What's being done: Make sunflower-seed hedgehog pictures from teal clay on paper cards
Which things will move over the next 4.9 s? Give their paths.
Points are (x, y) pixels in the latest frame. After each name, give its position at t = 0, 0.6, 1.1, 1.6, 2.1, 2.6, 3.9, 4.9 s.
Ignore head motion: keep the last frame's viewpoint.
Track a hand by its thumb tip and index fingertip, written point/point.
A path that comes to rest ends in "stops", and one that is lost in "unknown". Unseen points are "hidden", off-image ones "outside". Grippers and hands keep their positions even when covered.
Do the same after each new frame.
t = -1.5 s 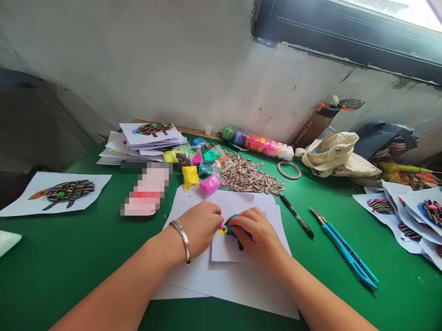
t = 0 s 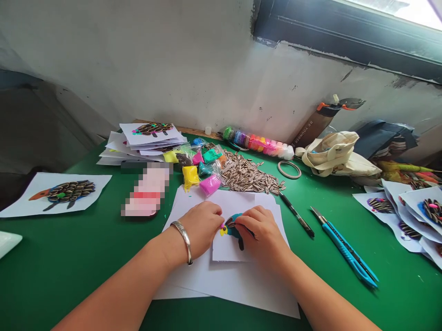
right hand: (238, 223)/(234, 227) (238, 222)/(233, 227) (241, 231)/(227, 226) (236, 233)/(223, 228) (248, 225)/(233, 223) (252, 217)/(239, 216) (241, 187)/(239, 193) (251, 225)/(246, 227)

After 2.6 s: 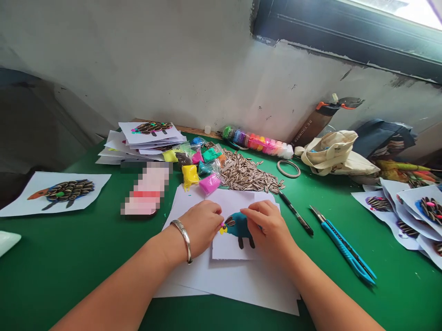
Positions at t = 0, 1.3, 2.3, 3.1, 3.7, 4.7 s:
striped sunflower seed: hidden hidden (246, 221) (231, 226) (230, 225) (234, 226)
left hand: (220, 223)/(220, 229) (219, 225)/(220, 229) (222, 226)/(220, 232) (222, 231)/(228, 228) (222, 233)/(226, 236) (224, 239)/(226, 239)
right hand: (251, 216)/(239, 214) (241, 186)/(239, 192) (251, 224)/(246, 226) (240, 228)/(232, 231) (237, 227)/(230, 230) (241, 226)/(237, 231)

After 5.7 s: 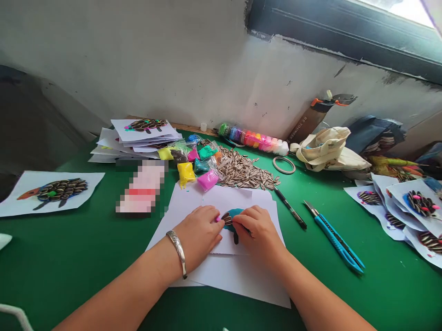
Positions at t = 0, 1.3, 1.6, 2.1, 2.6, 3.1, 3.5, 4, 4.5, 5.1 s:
striped sunflower seed: hidden hidden hidden hidden hidden hidden hidden (225, 182) (226, 218) (231, 229)
left hand: (220, 234)/(221, 232) (220, 233)/(222, 230) (221, 237)/(221, 231) (218, 234)/(219, 233) (211, 221)/(214, 227) (210, 223)/(212, 231) (212, 223)/(211, 231) (215, 217)/(220, 218) (227, 226)/(231, 240) (229, 228)/(231, 237)
right hand: (236, 222)/(232, 227) (237, 222)/(233, 227) (237, 222)/(233, 228) (243, 209)/(238, 211) (227, 182)/(224, 188) (222, 184)/(219, 187) (224, 185)/(223, 190) (234, 188)/(225, 185) (228, 222)/(227, 220) (237, 232)/(228, 230)

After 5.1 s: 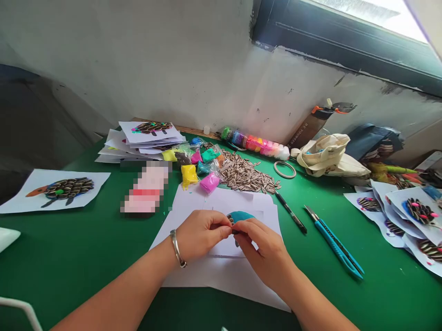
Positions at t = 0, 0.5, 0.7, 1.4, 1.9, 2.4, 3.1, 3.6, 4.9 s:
left hand: (231, 230)/(233, 238) (222, 218)/(224, 226) (221, 226)/(225, 228) (221, 235)/(223, 234) (223, 236)/(224, 235) (222, 238)/(225, 235) (223, 236)/(226, 234) (222, 238)/(225, 234) (219, 235)/(224, 227)
right hand: (239, 234)/(231, 231) (244, 233)/(236, 232) (245, 235)/(238, 236) (241, 230)/(236, 233) (239, 229)/(232, 232) (237, 231)/(234, 233) (239, 228)/(236, 235) (239, 229)/(236, 235) (240, 184)/(235, 188)

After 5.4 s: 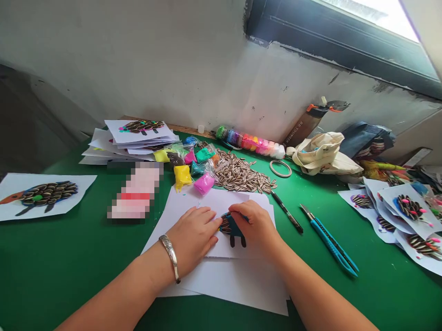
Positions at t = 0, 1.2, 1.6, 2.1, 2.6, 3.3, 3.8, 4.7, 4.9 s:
striped sunflower seed: hidden hidden hidden hidden (242, 186) (236, 214) (229, 218) stops
right hand: (235, 211)/(228, 213) (233, 212)/(227, 215) (233, 213)/(230, 218) (239, 207)/(235, 210) (246, 186)/(242, 189) (240, 216)/(234, 218) (235, 217)/(228, 218) (237, 216)/(231, 214) (239, 215)/(235, 219)

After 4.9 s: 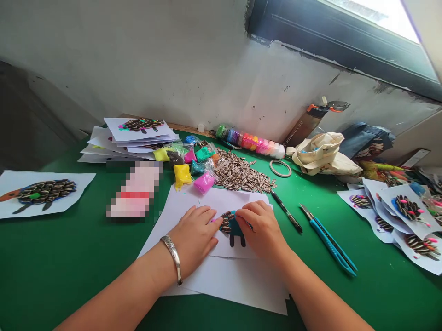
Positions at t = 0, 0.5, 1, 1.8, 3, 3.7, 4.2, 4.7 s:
striped sunflower seed: hidden hidden hidden hidden hidden (240, 196) (231, 219) (231, 219)
right hand: (239, 215)/(235, 218) (237, 217)/(236, 224) (235, 216)/(236, 226) (252, 189)/(247, 192) (234, 189)/(231, 193) (245, 197)/(238, 197) (237, 218)/(231, 221) (237, 218)/(232, 224)

